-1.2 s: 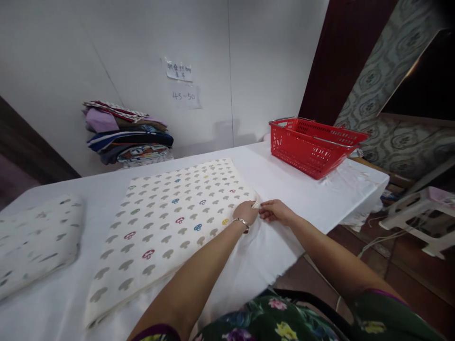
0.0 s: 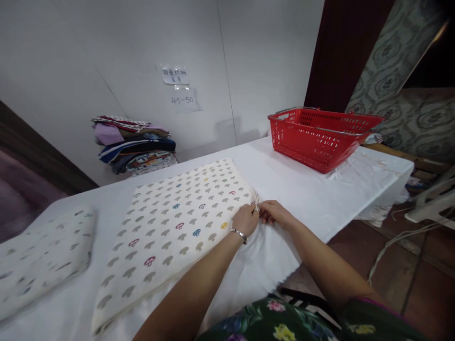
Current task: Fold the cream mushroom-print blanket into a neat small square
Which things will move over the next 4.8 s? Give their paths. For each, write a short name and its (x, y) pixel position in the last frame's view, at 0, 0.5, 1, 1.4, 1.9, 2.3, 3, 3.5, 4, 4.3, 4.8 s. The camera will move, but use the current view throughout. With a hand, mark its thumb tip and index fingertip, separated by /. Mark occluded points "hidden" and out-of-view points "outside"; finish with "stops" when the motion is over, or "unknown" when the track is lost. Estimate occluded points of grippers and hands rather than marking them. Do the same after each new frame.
left hand: (255, 210)/(258, 214) (257, 208)/(258, 210) (256, 206)/(255, 209) (258, 214)/(258, 211) (252, 222)/(256, 215) (254, 217)/(254, 210) (243, 180)/(241, 186) (238, 184)/(240, 185) (237, 178)/(237, 182) (206, 182)/(204, 184) (129, 226)/(125, 226)
right hand: (258, 205)/(258, 212) (258, 209)/(259, 213) (261, 211)/(261, 214) (258, 204)/(259, 214) (260, 208)/(260, 215) (262, 209)/(265, 211) (248, 189)/(247, 189) (247, 184)/(244, 186) (242, 183)/(241, 184) (240, 182)/(240, 181) (243, 178)/(242, 176)

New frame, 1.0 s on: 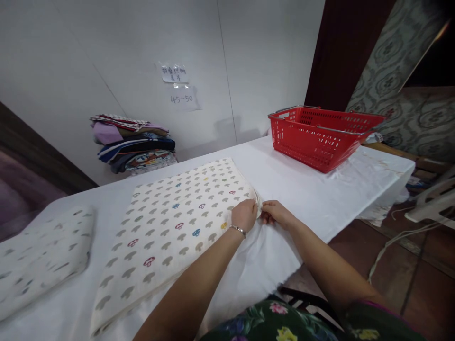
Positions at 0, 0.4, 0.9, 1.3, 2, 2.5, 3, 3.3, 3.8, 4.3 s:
left hand: (256, 206)/(256, 208) (258, 214)/(259, 211) (252, 222)/(256, 214) (254, 216)/(254, 210) (243, 179)/(241, 185) (238, 183)/(240, 185) (238, 177)/(237, 181) (206, 181)/(204, 183) (128, 225)/(124, 225) (130, 224)/(118, 228)
right hand: (261, 211)/(261, 214) (259, 204)/(259, 214) (261, 207)/(261, 215) (262, 208)/(265, 210) (248, 189)/(248, 188) (248, 183)/(244, 185) (242, 182)/(242, 183) (241, 181)/(240, 181) (243, 177)/(242, 175) (238, 175)/(237, 170)

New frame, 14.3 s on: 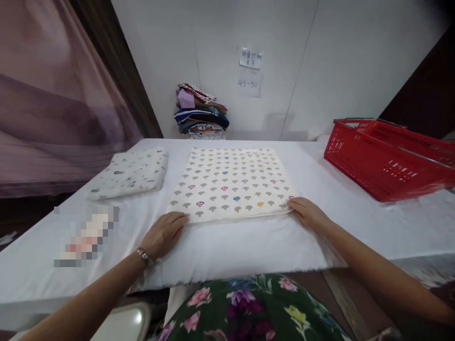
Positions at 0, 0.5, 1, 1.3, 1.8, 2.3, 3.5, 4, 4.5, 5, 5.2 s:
left hand: (182, 227)/(190, 221) (183, 222)/(196, 214) (227, 216)/(236, 213) (234, 215)/(239, 212) (235, 214)/(237, 210) (235, 212)/(239, 211) (240, 218)/(243, 219) (241, 219)/(244, 221) (249, 216)/(247, 217) stops
right hand: (296, 211)/(286, 205) (294, 211)/(285, 207) (264, 213)/(257, 212) (262, 214)/(255, 211) (255, 213)/(251, 212) (257, 212)/(254, 212) (293, 213)/(290, 211) (301, 210)/(294, 207) (296, 204)/(291, 204) stops

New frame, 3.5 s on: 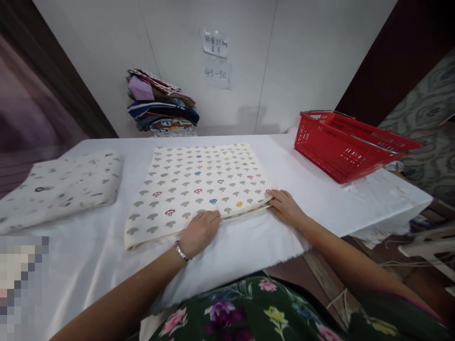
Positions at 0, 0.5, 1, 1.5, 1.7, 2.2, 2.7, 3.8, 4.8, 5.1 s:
left hand: (217, 223)/(221, 223) (218, 224)/(222, 225) (227, 219)/(225, 220) stops
right hand: (270, 207)/(268, 206) (278, 203)/(271, 201) (273, 199)/(268, 199) (275, 198)/(271, 202) (274, 196)/(271, 199) (275, 198)/(273, 201) (275, 201)/(272, 205) (278, 203)/(272, 203) (276, 199)/(271, 200) (278, 196)/(270, 195)

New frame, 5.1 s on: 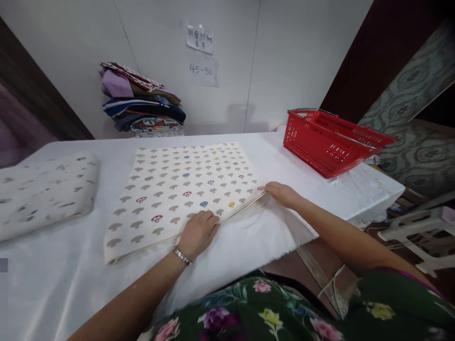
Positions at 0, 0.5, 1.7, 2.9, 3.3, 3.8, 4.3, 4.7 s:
left hand: (218, 224)/(218, 224) (218, 224)/(219, 223) (234, 223)/(236, 219) (247, 216)/(248, 219) (245, 217)/(245, 218) (245, 219)/(246, 215) (244, 218)/(244, 218) (212, 229)/(216, 226)
right hand: (269, 194)/(261, 193) (271, 201)/(265, 203) (274, 203)/(269, 205) (271, 206)/(269, 207) (268, 207)/(261, 200) (267, 209)/(261, 208) (255, 216)/(249, 216) (253, 221)/(246, 216)

